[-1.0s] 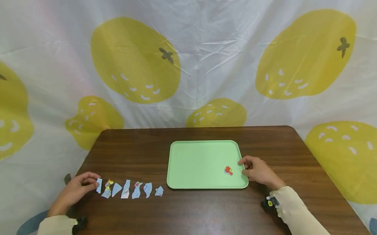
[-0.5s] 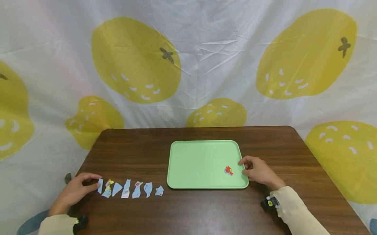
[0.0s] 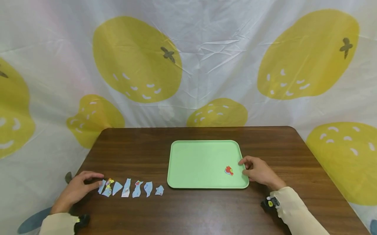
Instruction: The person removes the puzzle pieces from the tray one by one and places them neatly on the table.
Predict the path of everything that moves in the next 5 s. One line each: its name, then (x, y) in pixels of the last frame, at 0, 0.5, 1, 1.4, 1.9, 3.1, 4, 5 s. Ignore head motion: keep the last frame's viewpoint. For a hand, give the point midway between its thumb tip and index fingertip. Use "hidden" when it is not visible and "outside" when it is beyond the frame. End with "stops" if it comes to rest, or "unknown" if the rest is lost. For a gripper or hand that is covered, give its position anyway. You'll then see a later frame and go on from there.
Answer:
left hand: (111, 176) (116, 168) (127, 161) (139, 159) (158, 155) (212, 156) (230, 166) (224, 164)

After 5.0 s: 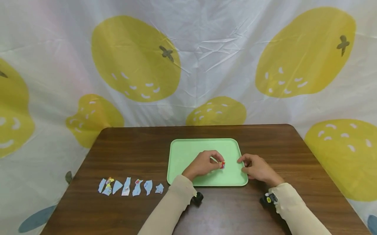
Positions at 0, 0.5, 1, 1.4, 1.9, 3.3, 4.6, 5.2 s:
red patterned puzzle piece: (222, 164) (214, 160) (205, 159) (194, 157) (176, 156) (125, 161) (92, 184) (93, 187)
left hand: (223, 162) (216, 157) (206, 156) (196, 153) (179, 153) (131, 156) (102, 176) (103, 178)

